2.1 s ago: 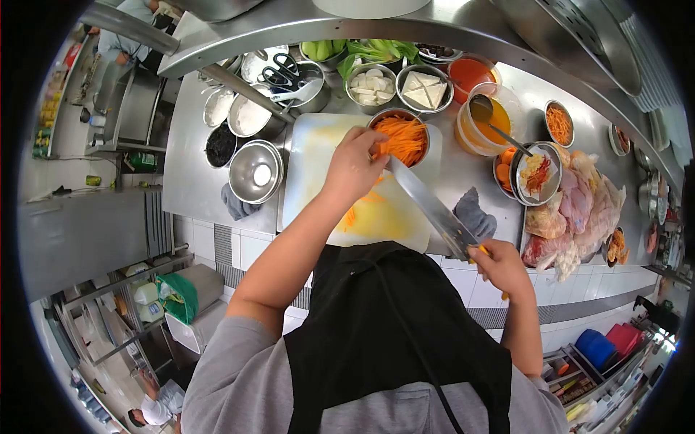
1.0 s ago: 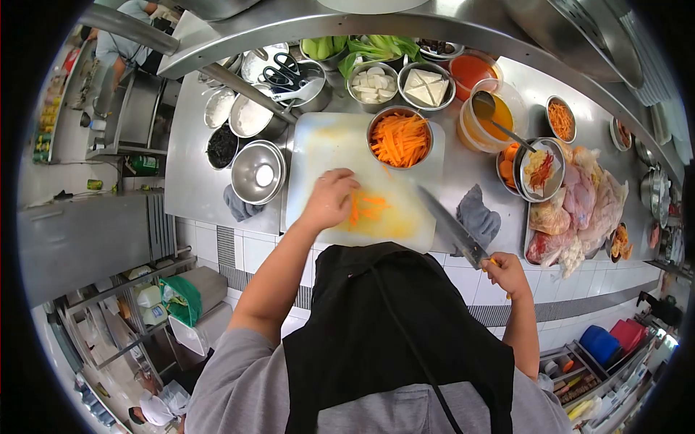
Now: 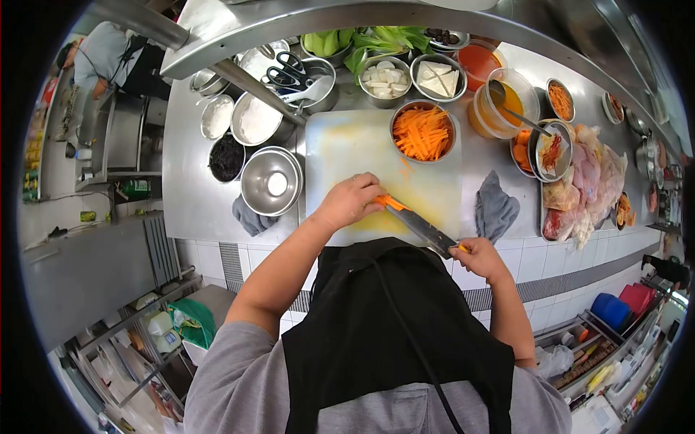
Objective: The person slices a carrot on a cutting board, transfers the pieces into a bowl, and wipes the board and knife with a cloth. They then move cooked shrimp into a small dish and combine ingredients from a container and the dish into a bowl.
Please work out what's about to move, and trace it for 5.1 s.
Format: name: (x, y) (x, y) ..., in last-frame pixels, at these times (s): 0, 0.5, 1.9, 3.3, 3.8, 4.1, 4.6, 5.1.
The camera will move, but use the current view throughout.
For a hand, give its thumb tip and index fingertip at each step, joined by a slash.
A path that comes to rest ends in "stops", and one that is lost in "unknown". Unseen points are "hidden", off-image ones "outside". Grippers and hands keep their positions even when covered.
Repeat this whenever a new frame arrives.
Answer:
large knife with yellow handle: (426, 230) (480, 192) (429, 223) (407, 230) (414, 222) (405, 237) (401, 244) (417, 220)
bunch of cut carrot strips: (390, 202) (457, 129) hidden hidden hidden hidden hidden hidden
small bunch of carrot scraps: hidden hidden (376, 188) (377, 191) (380, 193) (364, 215) (361, 219) (386, 166)
left hand: (382, 206)/(384, 190) (438, 169)/(443, 133) (360, 184)/(369, 175) (341, 191)/(345, 182) (344, 214)/(346, 196) (351, 214)/(353, 206) (358, 224)/(356, 214) (379, 231)/(385, 201)
right hand: (452, 250)/(458, 258) (503, 219)/(508, 225) (467, 243)/(474, 244) (422, 258)/(427, 268) (441, 248)/(446, 255) (432, 257)/(438, 260) (422, 261)/(429, 268) (430, 255)/(434, 266)

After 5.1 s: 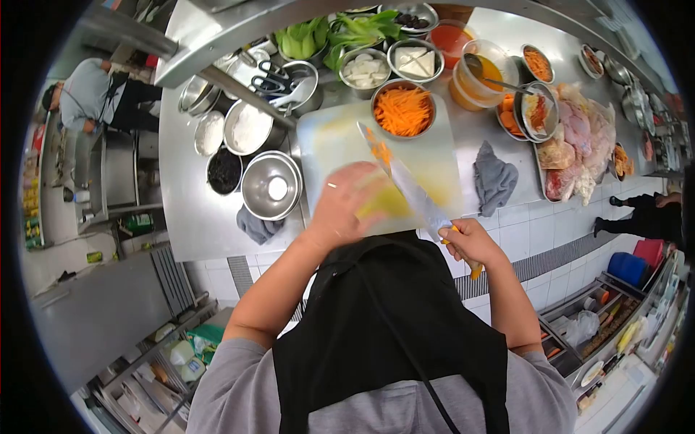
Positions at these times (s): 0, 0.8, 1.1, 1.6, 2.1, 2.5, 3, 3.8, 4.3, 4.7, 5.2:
large knife with yellow handle: (419, 201) (476, 232) (431, 209) (397, 185) stops
steel bowl of thick carrot sticks: (403, 111) (403, 111) (403, 111) (402, 112) (404, 110) (400, 112) (363, 141) (371, 139) (372, 137) (382, 139) outside
steel bowl of thin shredded carrot: (536, 64) (536, 64) (536, 64) (536, 64) (536, 64) (536, 64) (534, 69) (553, 63) (378, 125) (388, 128) outside
left hand: (383, 211)/(384, 180) (420, 146)/(424, 106) (397, 100)/(399, 76) (383, 96)/(371, 81) (380, 105)/(377, 96) (374, 110)/(369, 112) (353, 154)/(355, 161) (356, 157)/(354, 171) (320, 245)/(318, 246) (300, 255)/(301, 256) (326, 208)/(322, 209)
right hand: (439, 231)/(444, 241) (499, 269)/(498, 281) (468, 235)/(472, 221) (440, 116)/(441, 108) (452, 115)/(450, 109) (509, 101)/(512, 96) (545, 73)/(547, 73) (573, 66)/(568, 54) (402, 114)/(407, 107) (409, 121)/(406, 118) outside

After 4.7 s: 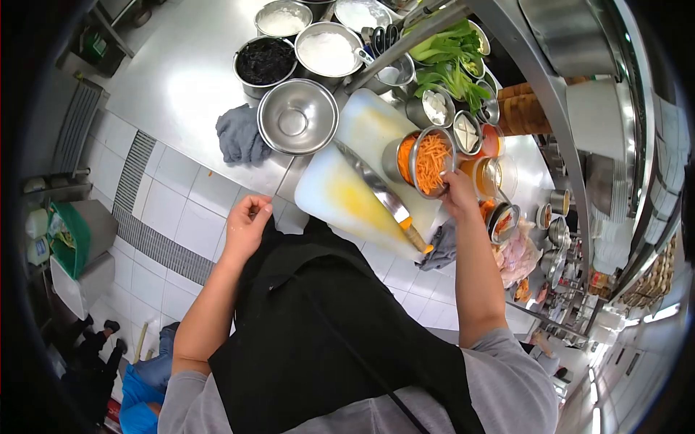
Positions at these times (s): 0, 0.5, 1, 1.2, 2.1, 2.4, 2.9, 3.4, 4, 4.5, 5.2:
large knife with yellow handle: (386, 197) (386, 197) (386, 197) (386, 197) (386, 197) (380, 193) (350, 174) (391, 174) (247, 232) (252, 192) (261, 193)
steel bowl of thick carrot sticks: (403, 161) (508, 68) (504, 63) (495, 63) hidden hidden hidden hidden hidden hidden hidden
steel bowl of thin shredded carrot: (432, 162) (529, 76) (515, 64) (507, 67) (500, 65) hidden hidden hidden hidden hidden hidden
grey cloth: (441, 247) (441, 247) (441, 247) (441, 247) (441, 247) (441, 247) (438, 239) (399, 226) (433, 161) (337, 184) (323, 189)
left hand: (269, 204)/(267, 205) (334, 179)/(330, 177) (333, 180)/(328, 174) (334, 180)/(328, 173) (335, 179)/(332, 177) (372, 223)/(375, 210) (348, 236)/(350, 210) (382, 257)/(380, 239) (250, 310)/(245, 295) (233, 258)/(231, 240) (235, 257)/(233, 238)
right hand: (443, 169)/(438, 164) (533, 88)/(530, 79) (510, 72)/(509, 67) (503, 69)/(500, 65) (431, 163)/(437, 158) (397, 239)/(406, 229) (448, 240)/(449, 227) (410, 231)/(398, 217) (434, 156)/(443, 149) (353, 190)/(350, 174) (337, 210)/(331, 190)

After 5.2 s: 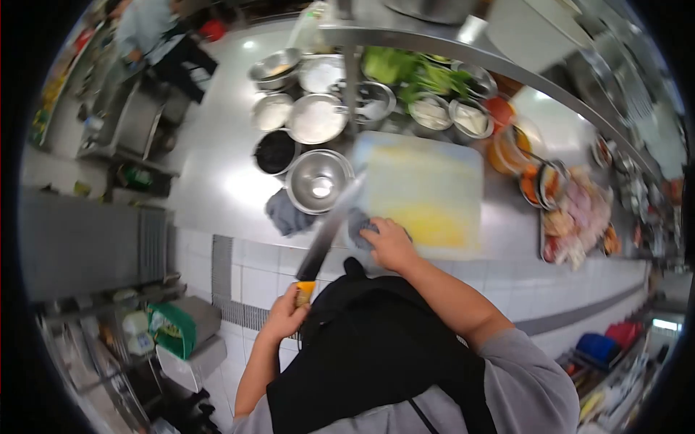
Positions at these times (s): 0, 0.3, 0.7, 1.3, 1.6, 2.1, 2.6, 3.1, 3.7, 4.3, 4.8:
large knife with yellow handle: (318, 250) (314, 240) (326, 229) (364, 217) (368, 218) (376, 205) (416, 185) (404, 192) stops
grey cloth: (365, 229) (501, 216) (387, 198) (478, 225) (531, 229) (483, 209) (512, 284) (510, 310) (561, 306) (539, 288) (520, 270)
left hand: (307, 303)/(304, 289) (305, 297)/(304, 287) (320, 290)/(320, 278) (354, 270)/(353, 255) (368, 275)/(366, 258) (381, 256)/(375, 237) (427, 226)/(434, 206) (532, 302)/(536, 294) (590, 289)/(581, 284) (548, 273)/(548, 269) (518, 264)/(522, 256)
right hand: (381, 241)/(370, 227) (492, 216)/(500, 204) (371, 198)/(365, 191) (485, 243)/(485, 228) (527, 237)/(536, 222) (484, 227)/(488, 211) (523, 295)/(525, 291) (539, 308)/(544, 303) (572, 338)/(571, 328) (563, 314)/(562, 309) (554, 294)/(554, 285)

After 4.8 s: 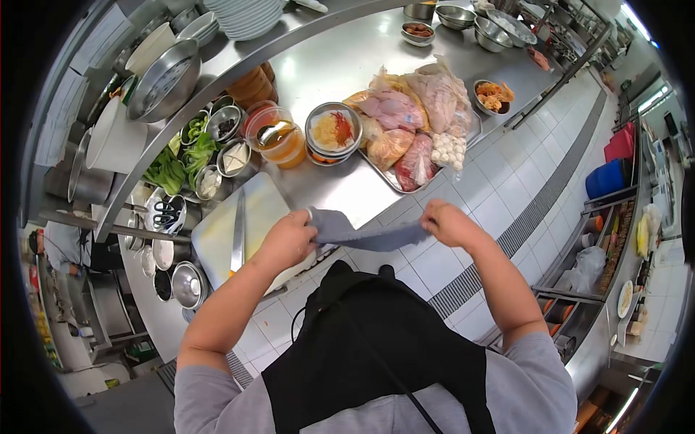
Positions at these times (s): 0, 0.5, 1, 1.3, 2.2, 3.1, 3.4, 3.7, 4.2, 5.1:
grey cloth: (364, 233) (334, 209) (330, 202) stops
small white square dish: hidden hidden outside outside (270, 175) (261, 259) stops
steel shrimp bowl: (492, 98) (492, 98) (492, 98) (491, 100) (420, 126) (262, 195) stops
first bunch of cooked shrimp: hidden hidden hidden hidden hidden (257, 206) (260, 199) (271, 196) (271, 248) (269, 257)
left hand: (315, 245)/(314, 235) (323, 199)/(326, 205) (320, 152)/(312, 135) outside (263, 210)/(254, 202) (259, 273)/(252, 263) (238, 206)/(230, 200) (254, 204)/(245, 201) (252, 261)/(249, 253) (255, 266)/(245, 258)
right hand: (425, 222)/(420, 213) (331, 217)/(330, 202) (495, 122)/(497, 122) (499, 108)/(495, 110) (441, 123)/(433, 115) (282, 191)/(285, 171) (273, 187)/(269, 172) (274, 185)/(270, 172) (275, 243)/(263, 232) (263, 180)/(258, 166)

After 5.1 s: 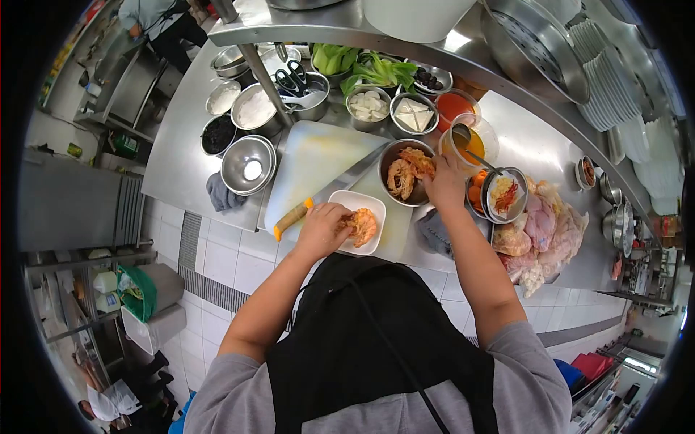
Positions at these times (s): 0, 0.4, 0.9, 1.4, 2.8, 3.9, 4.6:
second bunch of cooked shrimp: (418, 163) (367, 215) (359, 219) (359, 223) hidden hidden hidden
third bunch of cooked shrimp: (401, 179) (401, 179) (401, 179) (405, 188) (356, 233) hidden hidden
left hand: (350, 228)/(349, 213) (348, 230)/(340, 199) (342, 227)/(342, 206) (342, 228)/(338, 213) (347, 245)/(343, 220) (295, 275)/(280, 268) (297, 328)/(291, 325)
right hand: (430, 170)/(438, 154) (389, 214)/(394, 196) (386, 197)/(388, 184) (409, 173)/(408, 158) (385, 250)/(374, 237) (445, 221)/(445, 212) (370, 209)/(370, 197)

